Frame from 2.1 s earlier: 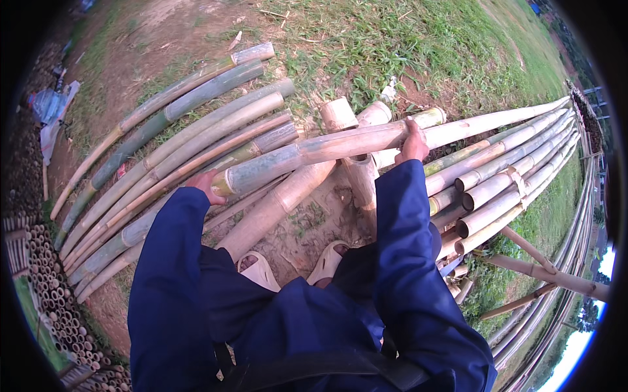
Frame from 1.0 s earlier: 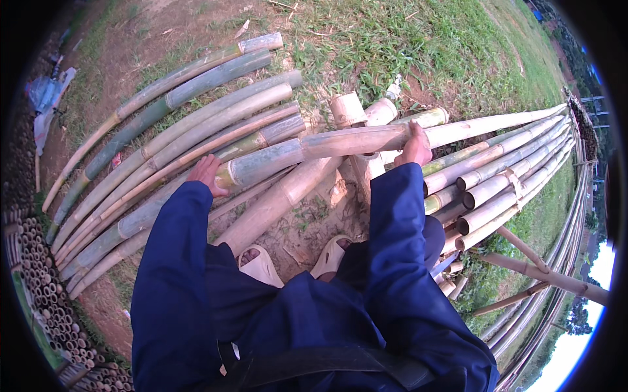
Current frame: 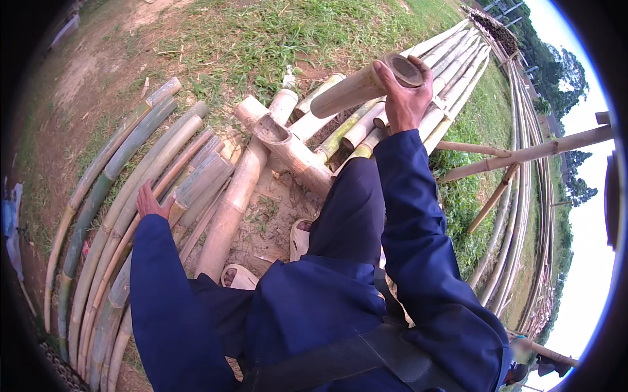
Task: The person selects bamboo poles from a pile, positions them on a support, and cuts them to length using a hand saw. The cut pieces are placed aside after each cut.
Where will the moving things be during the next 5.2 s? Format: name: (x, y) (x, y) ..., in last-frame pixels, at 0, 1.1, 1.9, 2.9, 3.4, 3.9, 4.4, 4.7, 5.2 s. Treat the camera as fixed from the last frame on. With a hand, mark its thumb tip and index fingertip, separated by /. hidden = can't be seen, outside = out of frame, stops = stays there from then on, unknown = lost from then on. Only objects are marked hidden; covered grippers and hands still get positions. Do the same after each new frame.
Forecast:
left hand: (171, 197)/(149, 179) (161, 263)/(150, 249) (206, 186)/(184, 168) (206, 178)/(190, 151) (172, 246)/(150, 233) (183, 269)/(153, 256) (166, 247)/(150, 237) (234, 185)/(220, 160) (409, 84)/(405, 80)
right hand: (376, 64)/(407, 58) (424, 204)/(442, 193) (344, 166)/(349, 149) (346, 162)/(351, 142) (342, 164)/(345, 147) (341, 168)/(344, 153) (339, 169)/(345, 156) (336, 167)/(342, 153) (336, 162)/(341, 147)

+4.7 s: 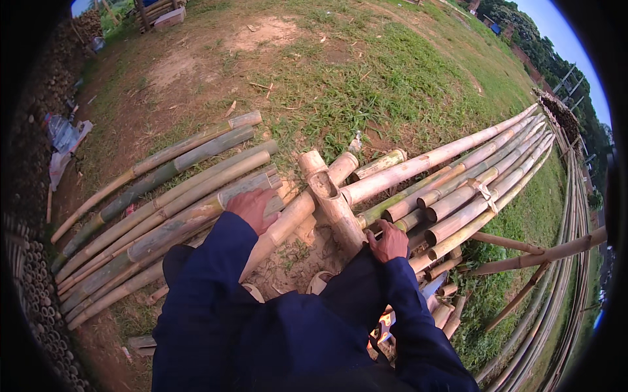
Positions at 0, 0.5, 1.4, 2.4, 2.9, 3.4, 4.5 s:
left hand: (279, 216)/(274, 193) (446, 168)/(445, 164) (356, 150)/(350, 134) (176, 242)/(171, 240) (195, 247)/(186, 237) (196, 247)/(187, 236) (194, 253)/(184, 241)
right hand: (371, 232)/(381, 222) (374, 229)/(383, 217) (384, 228)/(392, 222) (381, 239)/(387, 233) (395, 238)/(397, 234) (455, 203)/(454, 201) (420, 198)/(421, 202)

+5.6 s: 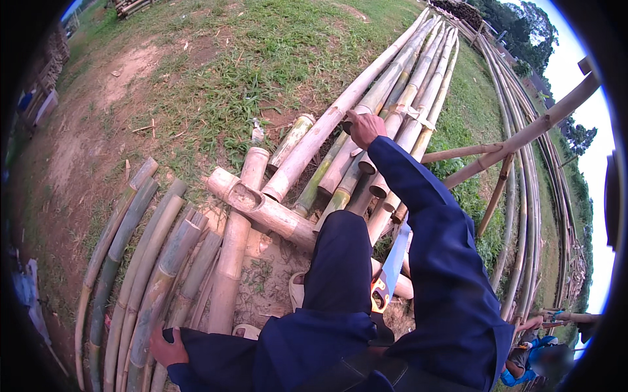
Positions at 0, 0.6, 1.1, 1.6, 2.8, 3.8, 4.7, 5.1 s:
long green bamboo pole: (394, 73) (390, 75) (391, 67) (347, 125) (349, 87) (281, 140) (254, 189) (226, 229)
left hand: (175, 331)/(161, 326) (174, 336)/(160, 331) (175, 345)/(162, 341) (199, 273)/(187, 259) (274, 164)/(262, 145) (151, 321)/(136, 300) (188, 262)/(179, 251) (206, 262)/(195, 250)
right hand: (350, 122)/(350, 113) (363, 98)/(363, 115) (352, 109)/(352, 113) (248, 209)/(280, 199) (228, 254)/(224, 232) (298, 232)/(293, 215) (244, 224)/(236, 216) (202, 207)/(196, 205)

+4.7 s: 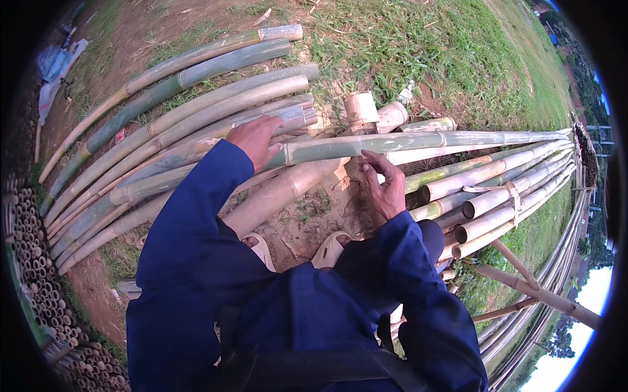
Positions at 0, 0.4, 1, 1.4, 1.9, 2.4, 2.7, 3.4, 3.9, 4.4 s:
long green bamboo pole: (392, 142) (337, 149) (347, 143) (347, 143) (347, 143) (347, 143) (347, 143) (347, 143) (347, 143) (399, 143)
thin tan bamboo measuring stick: (157, 159) (157, 159) (131, 149) (163, 159) (164, 152) (202, 125) (223, 148) (221, 149) (323, 149) (432, 138)
left hand: (278, 147)/(277, 129) (301, 165)/(300, 143) (154, 102)/(118, 131) (116, 169)/(129, 170) (182, 142)/(185, 143) (131, 163)/(149, 142) (170, 150)/(171, 147) (203, 146)/(208, 146) (277, 138)/(268, 123) (353, 162)/(348, 129)
right hand: (366, 164)/(364, 150) (318, 107)/(313, 100) (328, 62)/(326, 58) (357, 108)/(357, 106) (324, 157)/(330, 104) (392, 147)/(395, 138) (434, 160)/(437, 134) (410, 147)/(394, 124) (474, 151)/(477, 142) (517, 228)/(525, 221)

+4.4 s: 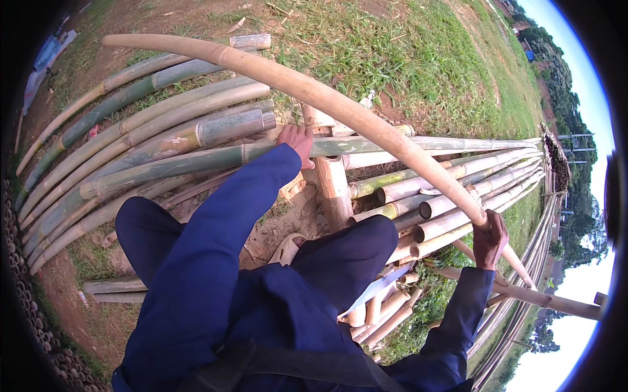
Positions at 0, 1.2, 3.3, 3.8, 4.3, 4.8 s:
long green bamboo pole: (353, 145) (238, 144) (234, 154) (177, 185) stops
thin tan bamboo measuring stick: (368, 124) (206, 24) (153, 75) (140, 148) (153, 154) (143, 162)
left hand: (309, 164)/(305, 132) (102, 191)/(99, 165) (156, 165)/(156, 138) (131, 142)/(131, 141) (56, 181)/(60, 181) (63, 189)/(67, 184)
right hand: (475, 219)/(483, 211) (466, 195)/(474, 185) (438, 182)/(446, 172) (228, 175)/(218, 131) (296, 175)/(282, 148) (201, 183)/(189, 161)

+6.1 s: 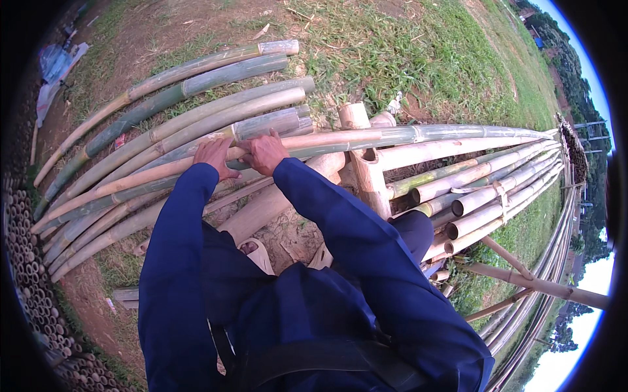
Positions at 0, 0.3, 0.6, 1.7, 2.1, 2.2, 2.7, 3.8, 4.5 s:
long green bamboo pole: (343, 144) (355, 140) (360, 140) (379, 136) (375, 140) (380, 142) (358, 144) (305, 163) (367, 150)
thin tan bamboo measuring stick: (191, 165) (185, 167) (184, 166) (220, 160) (221, 165) (225, 167) (181, 177) (167, 176) (183, 168)
left hand: (236, 176)/(229, 137) (238, 174)/(227, 143) (238, 173)/(227, 144) (296, 162)/(288, 141) (296, 166)/(291, 148) (295, 169)/(290, 150) (239, 183)/(236, 159) (256, 160)/(245, 148) (252, 150)/(243, 141)
right hand: (242, 160)/(239, 146) (246, 163)/(243, 144) (297, 154)/(295, 135) (304, 160)/(303, 133) (314, 155)/(313, 144) (314, 157)/(313, 146) (256, 170)/(253, 155) (439, 215)/(455, 201) (368, 302)/(379, 297)

